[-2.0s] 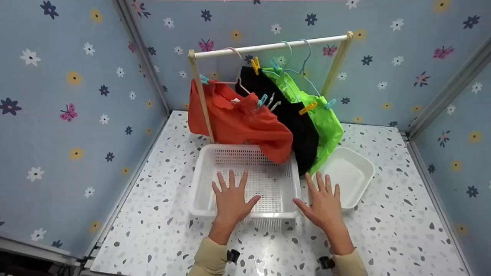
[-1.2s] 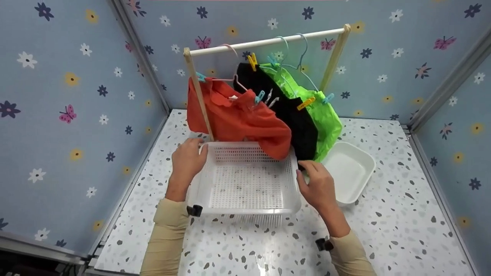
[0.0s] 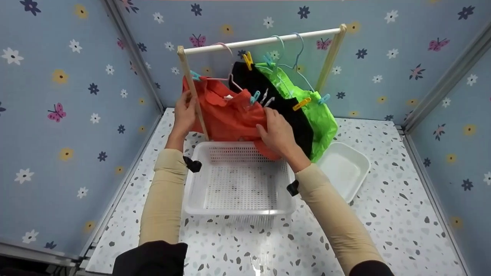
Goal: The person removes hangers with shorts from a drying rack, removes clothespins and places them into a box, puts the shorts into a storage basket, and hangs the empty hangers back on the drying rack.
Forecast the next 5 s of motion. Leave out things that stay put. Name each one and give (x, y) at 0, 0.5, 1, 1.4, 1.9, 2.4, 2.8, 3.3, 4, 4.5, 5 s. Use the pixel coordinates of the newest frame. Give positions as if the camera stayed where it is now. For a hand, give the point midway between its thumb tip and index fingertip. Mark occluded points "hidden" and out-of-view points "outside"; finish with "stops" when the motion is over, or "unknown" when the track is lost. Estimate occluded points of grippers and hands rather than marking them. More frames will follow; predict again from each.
red-orange shorts: (232, 119) (232, 119) (236, 118) (244, 120) (258, 135) (251, 154) (243, 157) (240, 167) (234, 177) (231, 179) (225, 180)
pink wire hanger: (231, 77) (230, 78) (234, 75) (244, 76) (260, 80) (255, 98) (250, 110) (249, 126) (247, 139) (245, 141) (236, 145)
light blue clothespin: (255, 97) (254, 98) (258, 96) (271, 98) (292, 106) (292, 119) (286, 127) (282, 140) (275, 152) (270, 153) (261, 157)
light blue clothespin: (196, 76) (195, 75) (200, 77) (206, 79) (214, 83) (201, 105) (195, 119) (196, 135) (196, 152) (193, 152) (185, 154)
left hand: (191, 90) (190, 90) (190, 90) (191, 91) (191, 90) (187, 92) (172, 108) (184, 131) (180, 151) (175, 150) (167, 153)
right hand: (255, 113) (252, 112) (259, 109) (275, 113) (295, 122) (297, 131) (289, 137) (286, 147) (274, 157) (270, 147) (258, 150)

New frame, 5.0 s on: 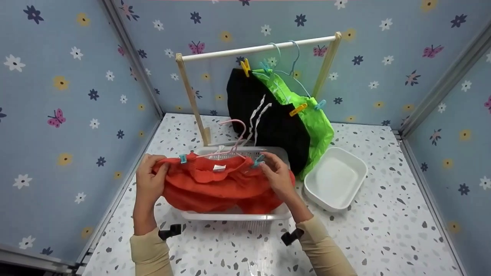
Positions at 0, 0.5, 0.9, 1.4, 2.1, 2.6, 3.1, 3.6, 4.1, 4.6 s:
pink wire hanger: (233, 150) (239, 157) (242, 161) (240, 162) (242, 160) (247, 161) (252, 161) (258, 156) (262, 155) (260, 151)
light blue clothespin: (259, 162) (261, 167) (262, 170) (275, 169) (319, 167) (335, 159) (336, 164) (333, 166) stops
light blue clothespin: (183, 159) (190, 166) (194, 171) (194, 173) (194, 173) (198, 172) (201, 174) (209, 166) stops
left hand: (165, 158) (170, 163) (173, 167) (172, 169) (172, 167) (175, 166) (175, 167) (184, 159) stops
right hand: (255, 155) (258, 162) (260, 164) (277, 163) (322, 162) (338, 151) (334, 154) (331, 156) (328, 156) (330, 147)

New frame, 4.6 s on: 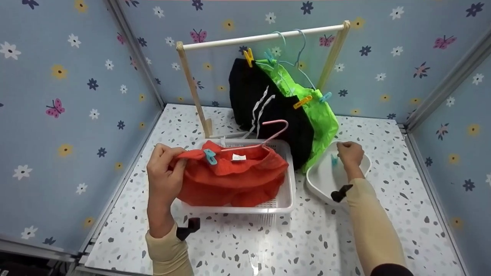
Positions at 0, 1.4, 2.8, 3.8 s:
red-orange shorts: (232, 176) (238, 181) (241, 187) (242, 183)
light blue clothespin: (210, 156) (224, 165) (233, 176) (284, 165)
left hand: (182, 151) (198, 168) (207, 174) (206, 174)
right hand: (334, 141) (253, 161) (236, 179) (284, 163)

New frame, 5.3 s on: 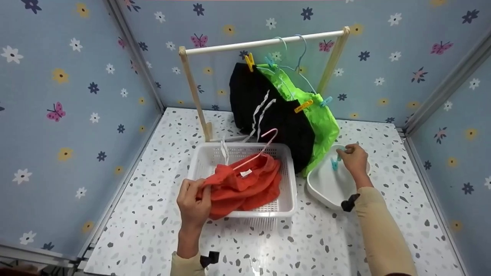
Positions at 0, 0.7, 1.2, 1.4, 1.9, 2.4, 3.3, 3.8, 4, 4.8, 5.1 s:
pink wire hanger: (261, 153) (260, 152) (259, 153) (260, 153) (258, 155) (242, 151) (234, 158) (233, 159) (230, 157) (220, 151) (220, 152)
left hand: (204, 179) (202, 180) (202, 180) (202, 180) (202, 182) (200, 180) (202, 189) (192, 189) (188, 188) (176, 180) (177, 180)
right hand: (336, 145) (332, 149) (331, 148) (332, 149) (336, 142) (332, 146) (299, 182) (296, 176) (297, 165) (292, 147) (290, 149)

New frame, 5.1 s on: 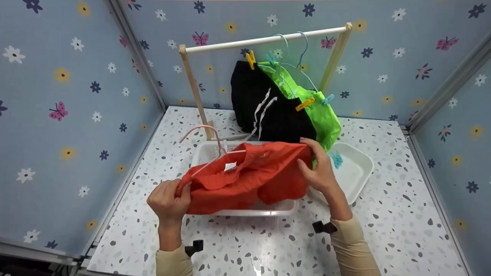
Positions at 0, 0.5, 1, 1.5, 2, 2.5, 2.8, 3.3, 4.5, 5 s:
red-orange shorts: (247, 178) (246, 183) (241, 186) (238, 188) (235, 186) (234, 183) (233, 182) (234, 180) (252, 174) (261, 174)
pink wire hanger: (221, 151) (225, 151) (222, 154) (218, 157) (202, 156) (193, 151) (190, 149) (200, 141) (266, 133) (278, 134)
left hand: (179, 178) (186, 174) (202, 170) (206, 167) (193, 166) (186, 162) (184, 159) (195, 152) (250, 139) (264, 140)
right hand: (291, 148) (269, 150) (266, 154) (265, 157) (287, 152) (296, 154) (296, 156) (289, 162) (322, 144) (337, 156)

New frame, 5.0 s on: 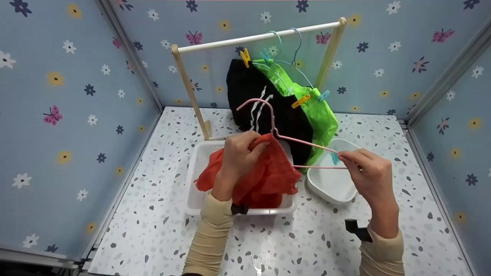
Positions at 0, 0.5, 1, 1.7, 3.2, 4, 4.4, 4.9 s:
red-orange shorts: (257, 173) (254, 179) (252, 183) (251, 185) (246, 188) stops
pink wire hanger: (274, 132) (281, 131) (287, 132) (289, 137) (303, 129) (292, 116) (276, 108) (248, 93)
left hand: (260, 139) (253, 145) (248, 151) (245, 158) (224, 162) (188, 119) (176, 91) (179, 72)
right hand: (333, 153) (341, 156) (343, 157) (341, 161) (346, 167) (327, 162) (311, 154) (288, 144)

